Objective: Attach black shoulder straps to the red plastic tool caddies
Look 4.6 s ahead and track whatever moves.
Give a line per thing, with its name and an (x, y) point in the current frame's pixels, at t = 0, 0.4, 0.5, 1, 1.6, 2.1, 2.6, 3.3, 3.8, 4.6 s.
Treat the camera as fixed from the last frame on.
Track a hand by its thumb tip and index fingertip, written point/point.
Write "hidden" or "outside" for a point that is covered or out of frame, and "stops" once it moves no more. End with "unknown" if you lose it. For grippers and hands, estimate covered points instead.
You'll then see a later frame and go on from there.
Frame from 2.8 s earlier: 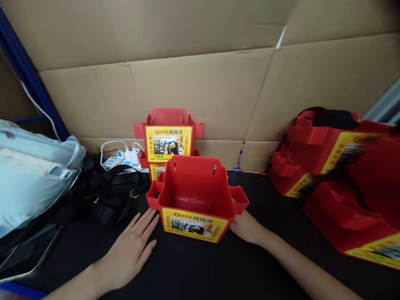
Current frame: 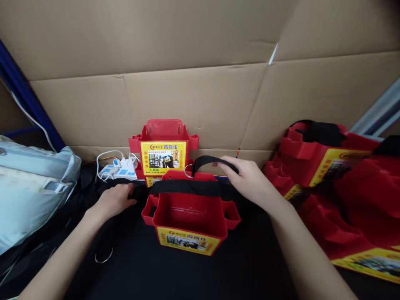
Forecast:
black shoulder strap with metal rings: (203, 177) (205, 177) (217, 168) (229, 154) (205, 188) (230, 186) (248, 180) (237, 170) (231, 160) (224, 175)
left hand: (136, 195)/(132, 194) (156, 179)/(151, 165) (214, 178)/(212, 150) (137, 136)/(140, 131) (151, 190)/(158, 192) (219, 162)/(220, 161) (209, 170)/(208, 155) (237, 171)/(238, 165) (199, 169)/(199, 159) (213, 179)/(203, 183)
right hand: (222, 163)/(214, 165) (212, 167)/(205, 169) (212, 168)/(202, 167) (289, 155)/(276, 144) (227, 181)/(213, 186) (239, 167)/(228, 166) (263, 157)/(248, 151) (236, 166)/(228, 162) unknown

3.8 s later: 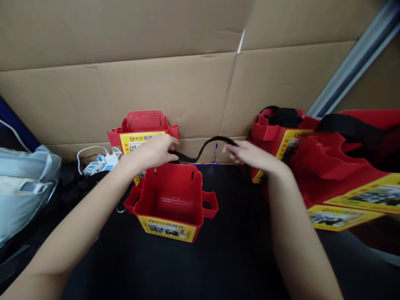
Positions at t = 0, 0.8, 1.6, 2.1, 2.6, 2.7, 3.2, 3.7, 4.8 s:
red plastic tool caddy with yellow label: (171, 204) (171, 204) (171, 204) (171, 204) (165, 209) (166, 207) (165, 207) (165, 207) (178, 213)
black shoulder strap with metal rings: (206, 146) (201, 160) (167, 167) (198, 173) (193, 173) (194, 172) (196, 171) (195, 174) (197, 177)
left hand: (177, 156)/(178, 147) (190, 164)/(183, 169) (156, 178)/(159, 158) (159, 170)/(168, 144) (167, 177)/(169, 179) (167, 177)/(169, 179) (167, 177)/(169, 180) (165, 176)/(169, 180) (198, 183)/(191, 183)

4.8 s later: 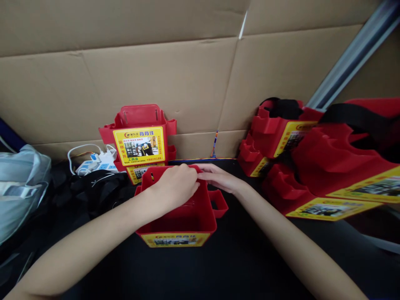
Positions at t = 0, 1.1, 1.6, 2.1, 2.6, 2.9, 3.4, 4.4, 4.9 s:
red plastic tool caddy with yellow label: (178, 213) (183, 214) (183, 215) (180, 208) (183, 216) (187, 211) (180, 214) stops
black shoulder strap with metal rings: (198, 174) (177, 197) (184, 192) (189, 198) (193, 203) (171, 237) (158, 219) (168, 225) (177, 226)
left hand: (199, 180)/(191, 180) (182, 197)/(180, 194) (190, 195)/(182, 190) unknown
right hand: (196, 176)/(186, 168) (191, 185)/(190, 187) (191, 182)/(187, 185) (194, 182)/(191, 188) (193, 186)/(185, 187) (191, 190)/(190, 190) (185, 204)/(171, 181) (158, 193)/(174, 206) (153, 183)/(162, 190)

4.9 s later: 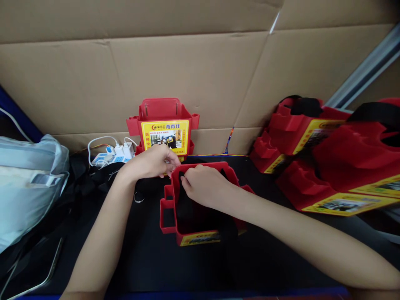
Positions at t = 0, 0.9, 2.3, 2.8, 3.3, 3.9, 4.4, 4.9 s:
red plastic tool caddy with yellow label: (204, 208) (206, 207) (209, 207) (209, 207) (209, 208) (212, 213) (212, 214) (213, 210)
black shoulder strap with metal rings: (209, 217) (215, 221) (185, 219) (202, 224) (202, 194) (203, 184) (205, 187) (203, 178)
left hand: (171, 168)/(181, 171) (148, 169)/(155, 165) (155, 173)/(162, 168) (164, 175)/(171, 169) (153, 173)/(157, 167) (166, 169)/(161, 171) (199, 173)/(198, 172) (197, 191)/(184, 186)
right hand: (183, 175)/(189, 183) (206, 168)/(198, 170) (210, 166)/(200, 170) (209, 166)/(200, 170) (210, 166)/(199, 170) (220, 175)/(204, 174) (215, 150)/(221, 166) (234, 133)/(241, 149)

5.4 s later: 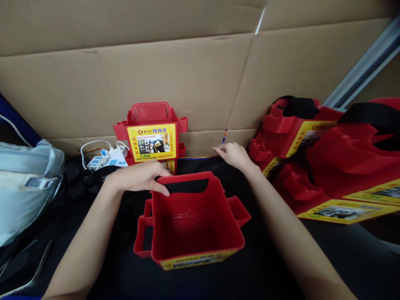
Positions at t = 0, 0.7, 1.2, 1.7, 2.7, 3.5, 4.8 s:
black shoulder strap with metal rings: (189, 186) (190, 190) (170, 178) (196, 163) (201, 139) (197, 147) (205, 141)
left hand: (171, 194)/(167, 193) (128, 196)/(122, 193) (126, 159)/(139, 157) (185, 151)/(190, 159) unknown
right hand: (212, 149)/(217, 156) (198, 181)/(190, 178) (208, 186)/(201, 182) (201, 137)/(198, 146) (225, 117)/(220, 122) (202, 135)/(208, 142) (209, 135)/(216, 143)

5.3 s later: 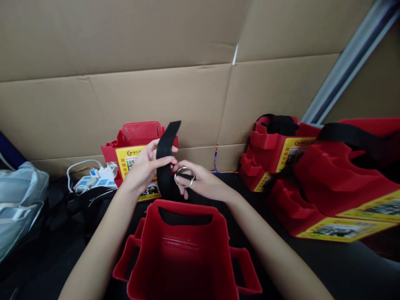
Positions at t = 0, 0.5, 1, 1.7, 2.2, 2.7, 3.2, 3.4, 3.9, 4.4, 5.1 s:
black shoulder strap with metal rings: (166, 167) (182, 158) (180, 165) (177, 176) (183, 167) (182, 175) (183, 177) (181, 177) (184, 173) (167, 184) (182, 181)
left hand: (174, 155)/(171, 147) (181, 160)/(179, 165) (183, 165)/(178, 173) (187, 166)/(188, 167) (177, 171)/(181, 169) (178, 173)/(184, 166) (180, 178)/(184, 172) (177, 176)/(182, 172) (175, 175)/(179, 172) (179, 177)/(179, 171) (181, 179)/(184, 173)
right hand: (177, 177)/(175, 173) (193, 152)/(192, 157) (193, 153)/(190, 151) (186, 164)/(181, 152) (188, 161)/(187, 156) (184, 172)/(185, 169) (187, 171)/(182, 169) (187, 169)/(181, 170) (194, 161)/(191, 161) (187, 193)/(172, 174) (187, 176)/(189, 180)

